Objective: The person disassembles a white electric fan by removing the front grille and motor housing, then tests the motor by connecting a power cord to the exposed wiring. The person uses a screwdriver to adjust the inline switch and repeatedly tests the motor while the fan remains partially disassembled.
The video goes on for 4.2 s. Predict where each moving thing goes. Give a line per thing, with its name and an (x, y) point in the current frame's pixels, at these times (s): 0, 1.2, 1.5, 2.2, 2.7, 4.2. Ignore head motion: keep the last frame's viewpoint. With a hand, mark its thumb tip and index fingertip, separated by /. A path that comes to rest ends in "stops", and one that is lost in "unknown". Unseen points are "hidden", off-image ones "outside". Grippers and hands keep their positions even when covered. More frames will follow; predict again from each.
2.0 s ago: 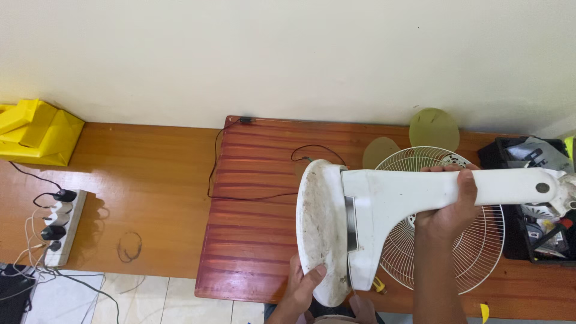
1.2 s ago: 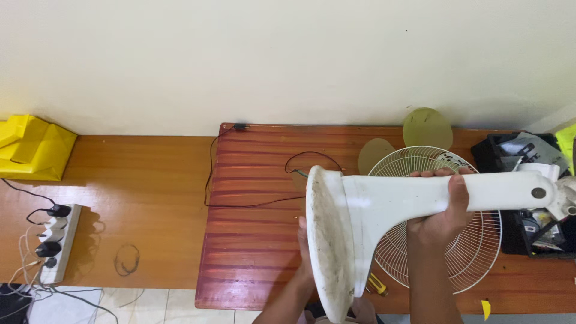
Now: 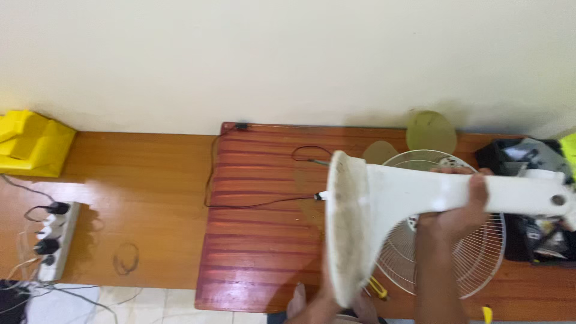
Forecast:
white fan body with base and exposed motor: (419, 192) (420, 194) (412, 187) (384, 174) (318, 189) (301, 236)
left hand: (320, 229)/(342, 218) (247, 209)/(260, 193) (324, 244)/(336, 236) (276, 226)/(279, 219) (229, 236)/(228, 226) (221, 233)/(240, 226)
right hand: (478, 177)/(480, 171) (472, 179)/(473, 175) (465, 171)/(471, 166) (401, 169)/(418, 156) (296, 184)/(308, 169) (317, 184)/(299, 184)

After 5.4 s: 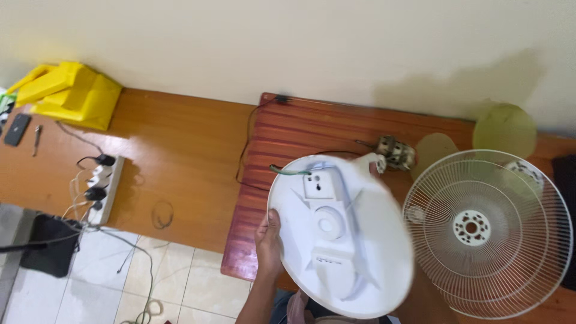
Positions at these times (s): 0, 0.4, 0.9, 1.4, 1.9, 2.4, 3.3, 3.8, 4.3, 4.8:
white fan body with base and exposed motor: (340, 232) (313, 188) (320, 172) (301, 196) (293, 183) (301, 197) (262, 203) (302, 208) (326, 195) (325, 189)
white star-shaped plastic nut: (382, 226) (382, 226) (382, 226) (382, 226) (382, 226) (382, 226) (382, 226) (382, 226) (412, 222) (415, 219)
left hand: (272, 212)/(287, 207) (241, 223)/(243, 210) (215, 212)/(214, 197) (310, 193)/(297, 169) (310, 186)/(300, 178) (302, 194)/(309, 178) (284, 198)/(278, 190) (322, 205)/(316, 195) (343, 199)/(332, 187) (379, 203)/(398, 210)
right hand: (382, 174)/(367, 169) (341, 173)/(340, 159) (325, 170)/(338, 156) (293, 200)/(301, 187) (359, 226)/(349, 202) (364, 221)/(365, 208) (313, 239)/(313, 221) (378, 229)/(383, 211) (395, 212)/(398, 202) (411, 219)/(402, 206)

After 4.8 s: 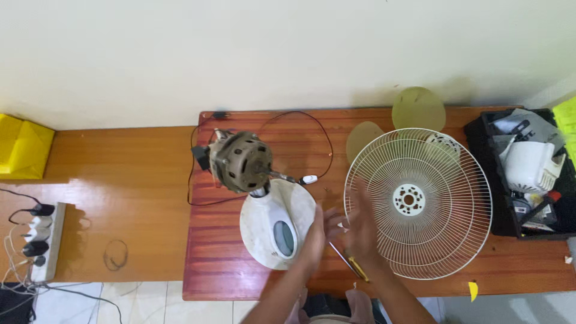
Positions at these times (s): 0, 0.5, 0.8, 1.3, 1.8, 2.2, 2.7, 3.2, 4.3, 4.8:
white fan body with base and exposed motor: (265, 200) (265, 200) (265, 200) (273, 204) (274, 205) (280, 205) (275, 203) (272, 199) (255, 202) (263, 198)
left hand: (320, 205)/(342, 208) (337, 198)/(359, 189) (347, 202)/(349, 191) (246, 206)/(241, 195) (233, 191)/(225, 174) (250, 182)/(243, 172) (240, 186)/(234, 173) (241, 182)/(232, 168) (228, 172)/(206, 150) (233, 187)/(216, 168)
right hand: (347, 215)/(340, 204) (374, 193)/(376, 172) (369, 205)/(366, 181) (281, 213)/(291, 181) (271, 197)/(280, 178) (275, 200)/(284, 181) (278, 197)/(286, 183) (276, 196)/(281, 177) (308, 165)/(316, 157) (338, 163)/(335, 183)

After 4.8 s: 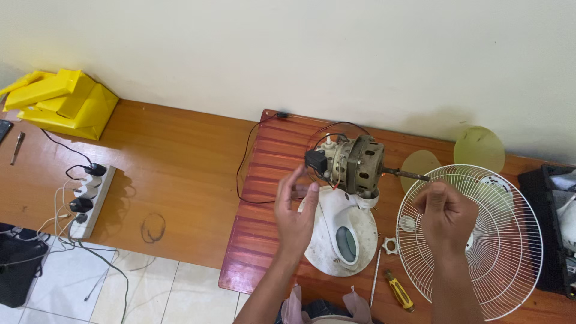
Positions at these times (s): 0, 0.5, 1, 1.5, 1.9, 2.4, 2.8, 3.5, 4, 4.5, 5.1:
white fan body with base and exposed motor: (342, 202) (342, 202) (351, 205) (356, 201) (363, 199) (356, 193) stops
dark power cord with white inline switch: (248, 200) (248, 200) (280, 209) (278, 183) (303, 191) (307, 203) (311, 205) (309, 204) (318, 203) (338, 187) (348, 188)
round gray plug with green cord: (80, 218) (80, 218) (80, 218) (80, 218) (80, 218) (80, 218) (80, 218) (80, 218) (80, 218) (84, 243) (110, 226)
left hand: (318, 187)/(303, 166) (281, 210)/(276, 192) (278, 217)/(274, 217) (219, 194)/(218, 192) (262, 224)/(263, 217) (302, 259)/(297, 253) (258, 227)/(265, 228) (257, 245)/(258, 234) (219, 253)/(222, 242) (108, 253)/(91, 252) (129, 235)/(121, 228)
right hand: (436, 185)/(418, 203) (428, 187)/(414, 194) (339, 214)/(348, 215) (345, 201)/(348, 204) (353, 196)/(361, 189) (309, 230)/(295, 235) (317, 241)/(308, 249) (310, 253)/(312, 232) (322, 208)/(340, 187) (303, 224)/(306, 216) (276, 232)/(282, 219)

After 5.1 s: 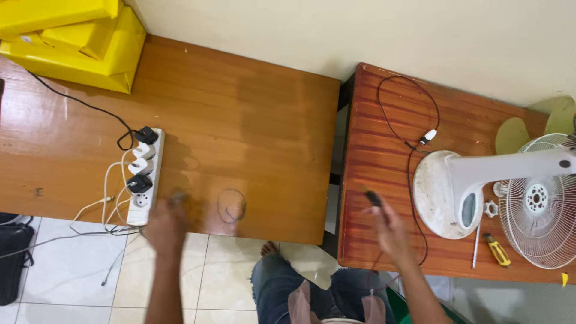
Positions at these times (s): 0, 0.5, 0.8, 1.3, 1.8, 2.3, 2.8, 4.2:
dark power cord with white inline switch: (410, 162) (396, 245) (392, 165) (367, 171) (366, 171) (363, 152) stops
round gray plug with green cord: (177, 198) (154, 220) (154, 220) hidden hidden hidden hidden hidden
left hand: (176, 204)/(165, 196) (238, 191)/(241, 193) (162, 189)/(164, 182) (154, 193)/(162, 185) (164, 190)/(160, 184) (257, 217)/(247, 201) (411, 233)/(410, 219) (451, 224)/(444, 209)
right hand: (375, 209)/(373, 194) (312, 231)/(309, 212) (336, 229)/(336, 211) (358, 222)/(361, 204) (362, 227)/(366, 210) (393, 229)/(398, 213) (490, 247)/(495, 233) (479, 236)/(480, 215)

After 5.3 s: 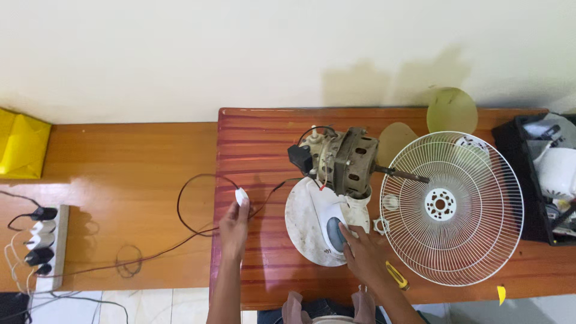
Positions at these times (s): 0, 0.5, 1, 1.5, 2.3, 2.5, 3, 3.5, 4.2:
dark power cord with white inline switch: (241, 197) (253, 225) (261, 235) (265, 235) (257, 235) (261, 234) (262, 234) (262, 234) (268, 232)
left hand: (246, 201)/(249, 198) (259, 234)/(261, 227) (264, 241)/(267, 235) (270, 245)/(269, 233) (261, 245)/(262, 236) (264, 244)/(265, 234) (265, 245)/(264, 234) (264, 246)/(264, 234) (272, 246)/(272, 234)
right hand: (345, 246)/(340, 224) (346, 246)/(341, 224) (346, 245)/(342, 224) (346, 245)/(342, 224) (425, 188)/(429, 169) (416, 175)/(418, 161) (413, 171)/(415, 160) (382, 203)/(381, 193) (348, 240)/(343, 230)

